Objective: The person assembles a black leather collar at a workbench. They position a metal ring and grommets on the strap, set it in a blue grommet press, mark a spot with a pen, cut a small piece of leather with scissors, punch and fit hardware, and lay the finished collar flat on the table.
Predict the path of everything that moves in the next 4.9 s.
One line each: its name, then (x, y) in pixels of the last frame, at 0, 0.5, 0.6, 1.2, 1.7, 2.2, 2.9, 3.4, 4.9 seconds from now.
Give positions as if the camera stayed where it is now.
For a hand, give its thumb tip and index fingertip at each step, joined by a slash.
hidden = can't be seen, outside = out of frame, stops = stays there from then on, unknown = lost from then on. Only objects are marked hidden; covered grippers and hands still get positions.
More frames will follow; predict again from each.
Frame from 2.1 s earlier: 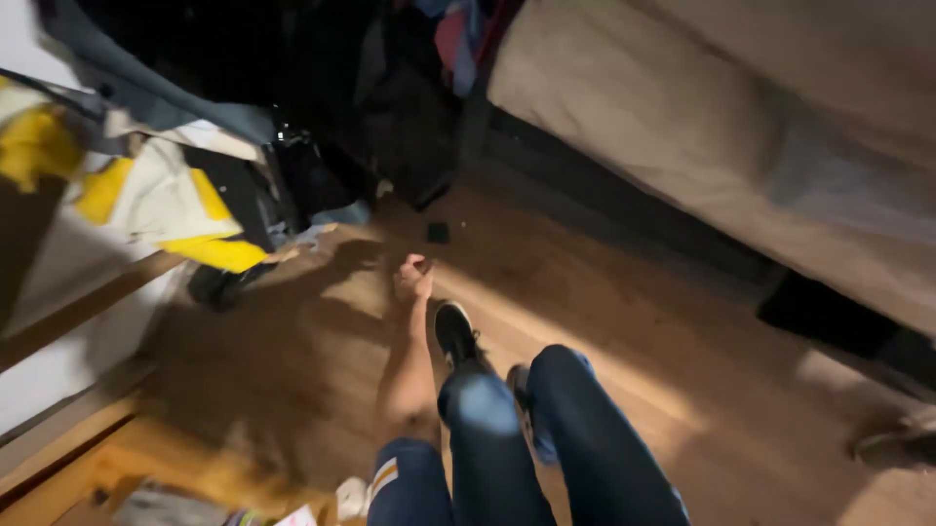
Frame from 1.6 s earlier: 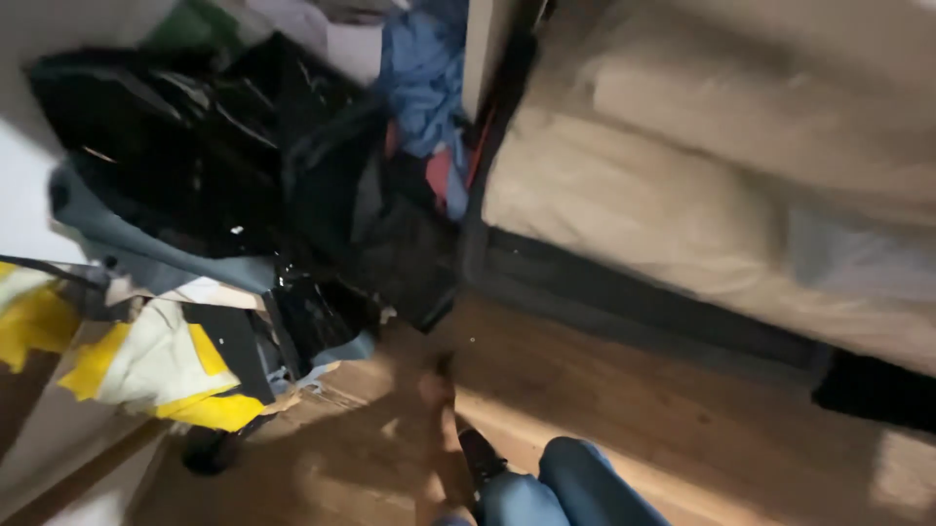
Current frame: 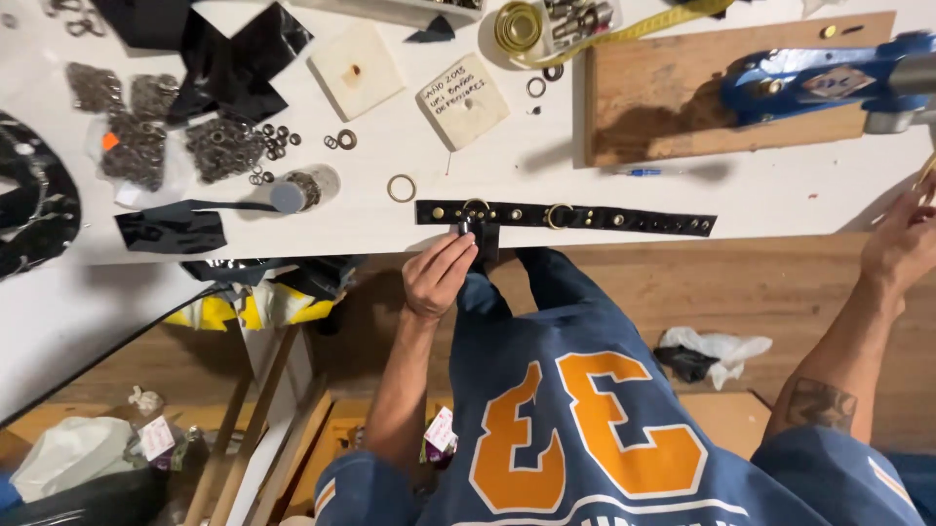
black leather scrap: (484, 243) (488, 253) (489, 251) (492, 249) (500, 254) (510, 247) (546, 238) (552, 225) (545, 225)
gold-handled scissors: (927, 178) (824, 253) (802, 269) (657, 375) (593, 298) (575, 305) (581, 293) stops
left hand: (468, 247)/(471, 245) (475, 258)/(478, 254) (476, 256)/(479, 252) (478, 255)/(482, 251) (482, 254)/(482, 251) (517, 267)/(504, 251) (559, 261)/(547, 207) (548, 257)/(529, 214) (553, 245)/(554, 243)

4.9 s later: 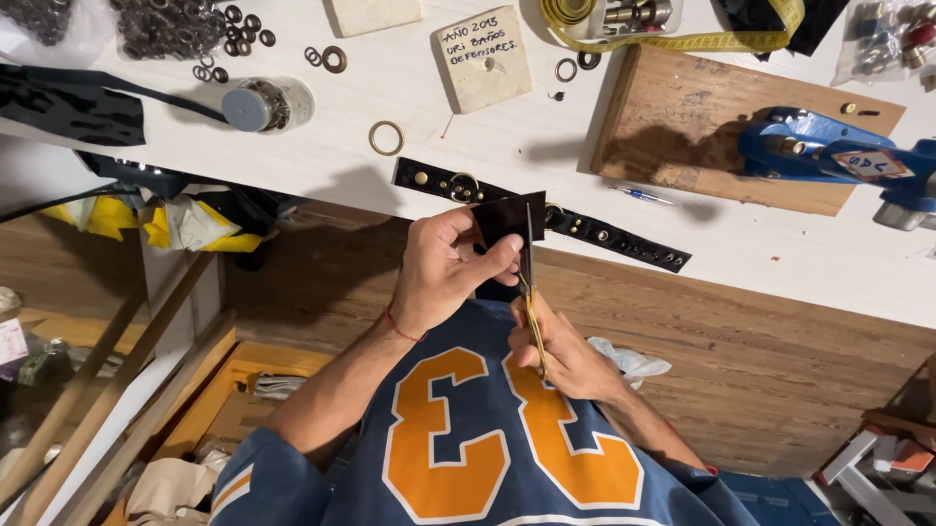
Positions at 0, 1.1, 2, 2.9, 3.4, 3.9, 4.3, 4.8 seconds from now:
black leather scrap: (510, 219) (458, 200) (492, 159) (524, 163) (528, 170) (564, 164) (538, 124) (529, 128)
gold-handled scissors: (528, 292) (529, 309) (547, 158) (621, 171) (599, 243) (530, 273) (542, 266) (572, 250)
black studded leather collar: (548, 218) (548, 218) (529, 198) (547, 204) stops
small black leather tab: hidden hidden hidden hidden (505, 189) (536, 192) hidden hidden
left hand: (514, 243)/(514, 240) (459, 212)/(452, 196) (481, 157)/(482, 132) (478, 176)/(473, 166) (506, 197)/(508, 196) (535, 216)/(518, 183) (503, 171)/(488, 140) (516, 134)/(510, 112)
right hand: (520, 355)/(507, 297) (544, 364)/(526, 346) (497, 184)/(548, 167) (531, 193)/(587, 177) (588, 270)/(568, 257) (512, 328)/(508, 296) (531, 311)/(524, 299) (524, 285)/(545, 271)

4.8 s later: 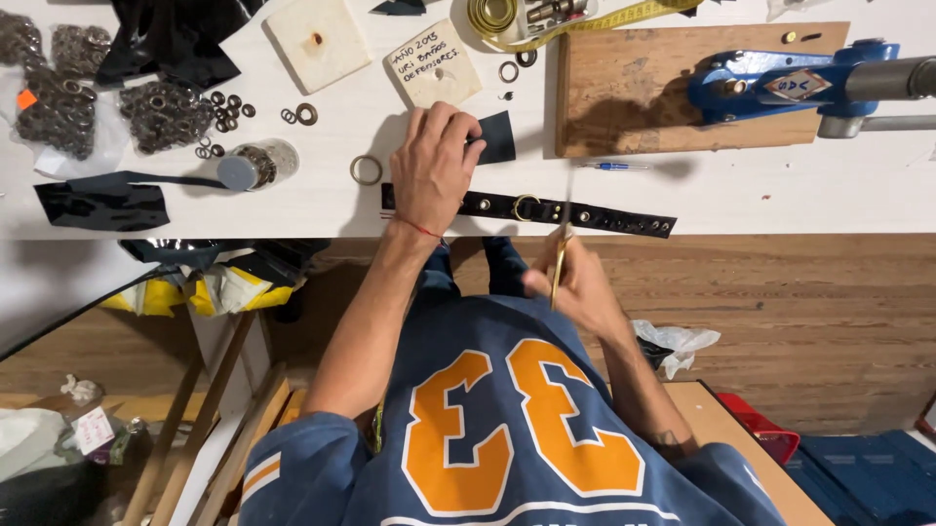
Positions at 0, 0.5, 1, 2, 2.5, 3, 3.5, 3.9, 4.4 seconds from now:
black leather scrap: (494, 139) (492, 164) (452, 237) (444, 234) (474, 304) (526, 294) (599, 277) (622, 281) (640, 286)
gold-handled scissors: (563, 238) (586, 215) (520, 245) (457, 302) (560, 248) (705, 331) (809, 310) (563, 361) (577, 338)
left hand: (485, 146)/(475, 129) (469, 173)/(466, 161) (424, 241)/(438, 230) (419, 231)/(438, 224) (446, 308)/(459, 314) (497, 360)/(468, 318) (556, 334)/(569, 273) (559, 317)/(575, 243) (573, 319)/(599, 249)
right hand: (524, 279)/(543, 263) (524, 232)/(554, 218) (471, 233)/(501, 235) (458, 337)/(442, 338) (532, 279)/(521, 271) (562, 296)/(632, 307) (637, 280)/(706, 292) (564, 455)/(546, 385) (565, 454)/(546, 350)

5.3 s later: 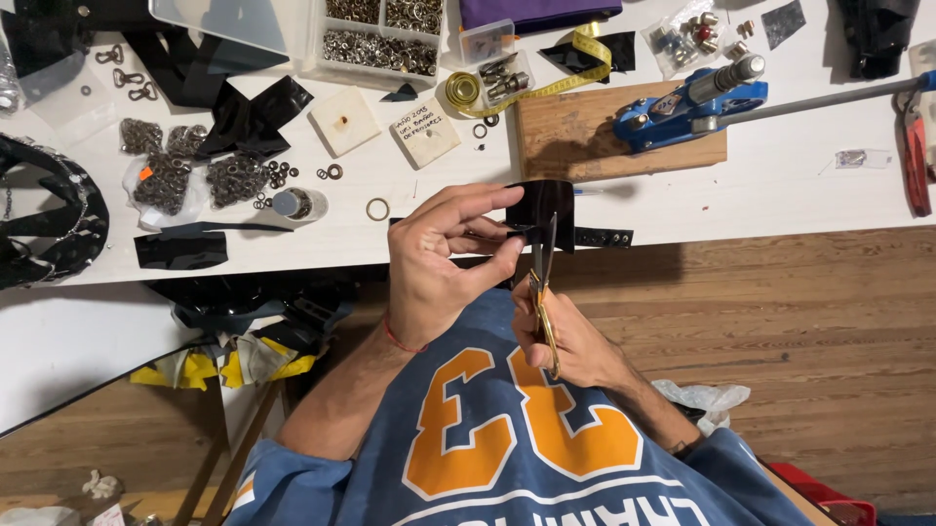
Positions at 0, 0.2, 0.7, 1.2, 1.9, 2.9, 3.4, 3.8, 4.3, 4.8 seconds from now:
black leather scrap: (540, 213) (542, 215) (543, 219) (542, 215) (548, 216) (545, 223) (544, 253) (544, 264) (540, 264) (540, 270)
gold-handled scissors: (538, 292) (538, 289) (538, 292) (537, 292) (540, 289) (534, 289) (556, 316) (562, 317) (556, 319) (701, 263)
left hand: (518, 242)/(516, 191) (520, 246)/(518, 195) (520, 250)/(518, 199) (518, 246)/(515, 198) (520, 251)/(520, 205) (528, 258)/(529, 200) (508, 270)/(552, 220) (506, 284)/(560, 240) (498, 285)/(555, 241) (522, 291)/(566, 256)
right hand: (537, 361)/(526, 317) (534, 357)/(523, 313) (539, 362)/(525, 317) (531, 355)/(527, 323) (534, 346)/(527, 319) (535, 349)/(520, 323) (585, 384)/(560, 344) (584, 394)/(574, 345) (566, 386)/(563, 345) (567, 268)/(638, 254)

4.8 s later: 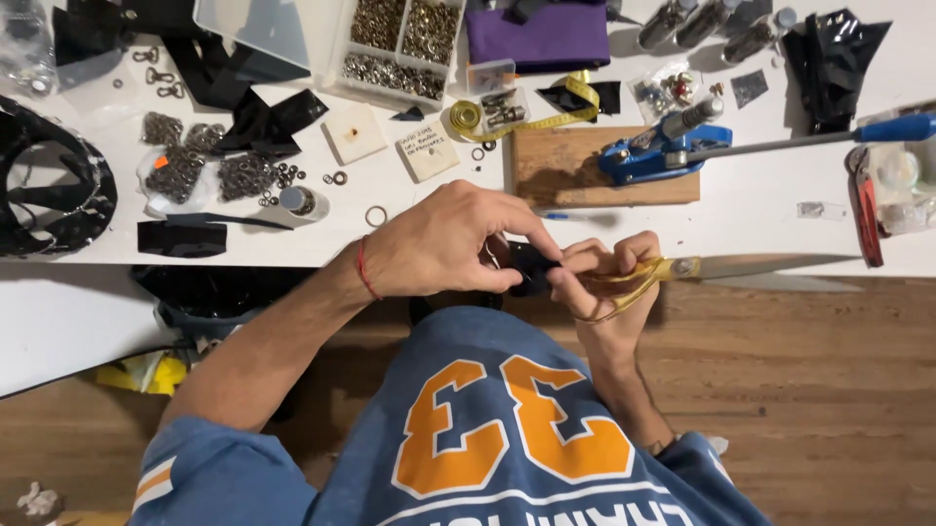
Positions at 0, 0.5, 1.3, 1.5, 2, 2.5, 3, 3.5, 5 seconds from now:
black leather scrap: (531, 267) (532, 269) (552, 250) (556, 252) (540, 251) (539, 233) (533, 216) (541, 232) (546, 234)
gold-handled scissors: (676, 269) (659, 272) (670, 243) (677, 245) (680, 237) (555, 346) (552, 335) (545, 312) (543, 282)
left hand: (514, 280)/(555, 250) (513, 272)/(535, 232) (527, 258)/(536, 231) (537, 258)/(540, 227) (530, 241)/(530, 224) (526, 222)/(526, 201) (525, 219)/(524, 198) (523, 222)/(522, 204) (530, 226)/(530, 212)
right hand: (556, 270)/(620, 262) (538, 285)/(604, 264) (547, 265)/(608, 244) (550, 261)/(617, 242) (557, 256)/(618, 240) (591, 400)/(547, 386) (594, 381)/(545, 375) (561, 374)/(533, 351) (537, 332)/(534, 323)

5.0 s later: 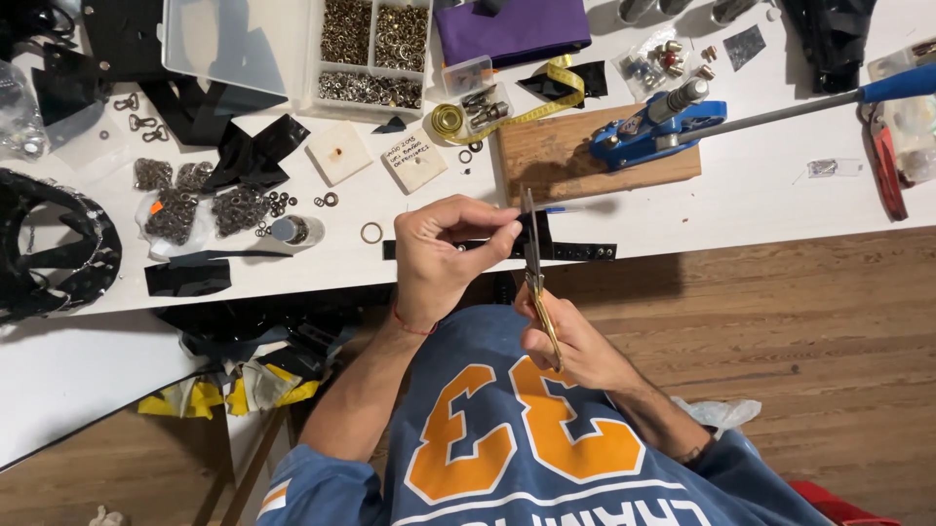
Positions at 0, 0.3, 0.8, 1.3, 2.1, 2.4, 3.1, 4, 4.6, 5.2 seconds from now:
black leather scrap: (535, 234) (503, 212) (487, 220) (453, 164) stops
gold-handled scissors: (535, 283) (522, 227) (511, 212) (504, 141) (762, 197) (764, 180) (751, 175) stops
small black leather tab: hidden (465, 170) (418, 230) (410, 246) (436, 219) (480, 219) (483, 172) (488, 189) (491, 201) (491, 201)
left hand: (514, 231)/(513, 216) (463, 171)/(460, 162) (411, 229)/(406, 223) (401, 243)/(396, 238) (431, 217)/(429, 213) (482, 217)/(473, 210) (463, 191)/(469, 180) (398, 226)/(395, 218) (285, 286)/(277, 279) (272, 242)/(264, 236)
right hand: (530, 338)/(531, 324) (512, 253)/(513, 263) (491, 231)/(522, 207) (471, 152)/(498, 137) (745, 221)/(763, 218) (751, 203)/(775, 204) (491, 144)/(472, 130) (415, 178)/(412, 167) (375, 221)/(366, 214) (609, 280)/(615, 277)

